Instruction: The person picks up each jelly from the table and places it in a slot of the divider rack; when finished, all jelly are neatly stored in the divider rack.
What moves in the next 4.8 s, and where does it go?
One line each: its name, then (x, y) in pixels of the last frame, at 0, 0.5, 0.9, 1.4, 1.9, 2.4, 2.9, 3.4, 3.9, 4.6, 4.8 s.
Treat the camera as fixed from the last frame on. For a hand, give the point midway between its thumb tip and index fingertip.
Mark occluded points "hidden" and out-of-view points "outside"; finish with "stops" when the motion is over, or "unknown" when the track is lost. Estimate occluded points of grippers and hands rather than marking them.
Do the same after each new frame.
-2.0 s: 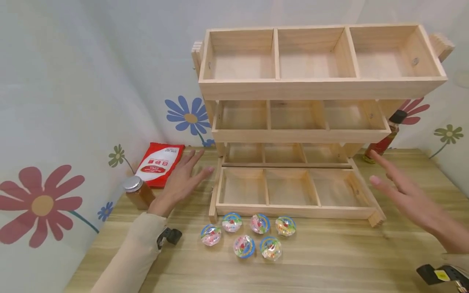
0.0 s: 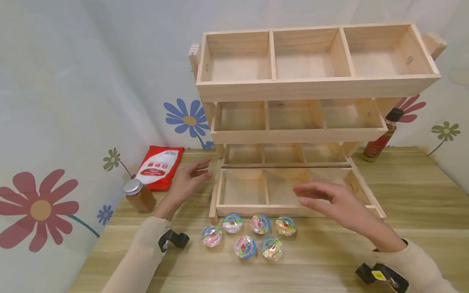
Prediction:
yellow jelly cup: (285, 226) (285, 226) (285, 226) (285, 226) (285, 226) (285, 226) (285, 226) (285, 226) (284, 226) (282, 216) (278, 209)
left hand: (207, 165) (208, 167) (212, 169) (212, 170) (212, 172) stops
right hand: (292, 193) (288, 199) (287, 202) (286, 209) (284, 214) (279, 221) (276, 224) (276, 224) (275, 224) (275, 215) (272, 209)

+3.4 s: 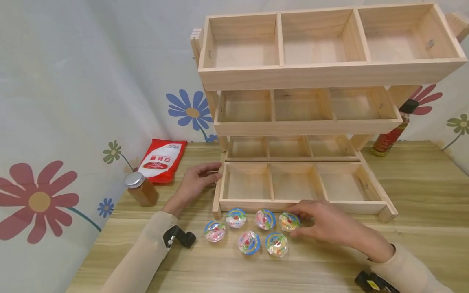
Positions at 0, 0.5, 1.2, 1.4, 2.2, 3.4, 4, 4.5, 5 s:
yellow jelly cup: (289, 221) (290, 222) (287, 212) (284, 205) (261, 181) (243, 169) (237, 171) stops
right hand: (281, 221) (280, 221) (280, 211) (277, 205) (257, 182) (237, 168) (232, 171) stops

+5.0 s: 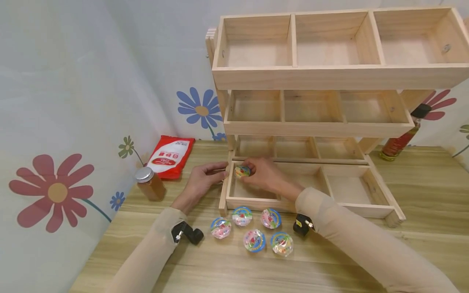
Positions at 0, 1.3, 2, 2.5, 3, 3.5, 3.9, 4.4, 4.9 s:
right hand: (238, 173) (240, 172) (251, 168) (258, 175) (266, 187) (275, 205) (277, 216) (280, 226) (283, 232)

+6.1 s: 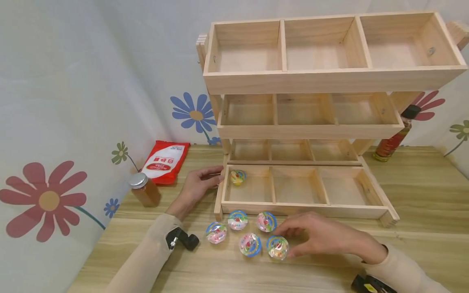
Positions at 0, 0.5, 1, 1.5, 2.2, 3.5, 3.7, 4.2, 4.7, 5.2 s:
yellow jelly cup: (277, 248) (277, 248) (277, 249) (277, 249) (277, 246) (248, 194) (245, 190) (240, 181) (239, 182) (239, 188)
right hand: (274, 244) (272, 245) (270, 248) (269, 248) (269, 246) (245, 194) (242, 190) (236, 182) (235, 182) (235, 188)

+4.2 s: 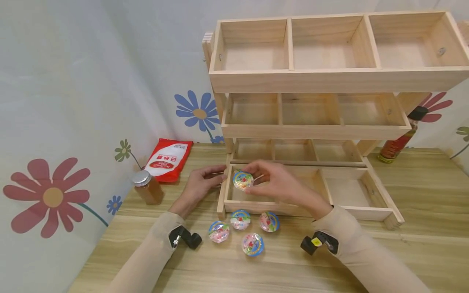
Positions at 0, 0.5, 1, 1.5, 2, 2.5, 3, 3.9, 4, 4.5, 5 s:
yellow jelly cup: (243, 181) (242, 181) (242, 187) (240, 189) stops
right hand: (240, 181) (238, 181) (238, 187) (237, 189) (236, 190) (237, 191) (236, 191) (235, 190) (235, 190) (244, 183) (253, 187)

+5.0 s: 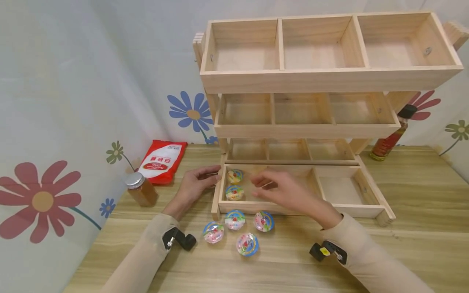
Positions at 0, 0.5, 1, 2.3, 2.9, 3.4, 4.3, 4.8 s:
right hand: (247, 187) (253, 197) (258, 207) (256, 219) (255, 220) (255, 220) (255, 224) (256, 219)

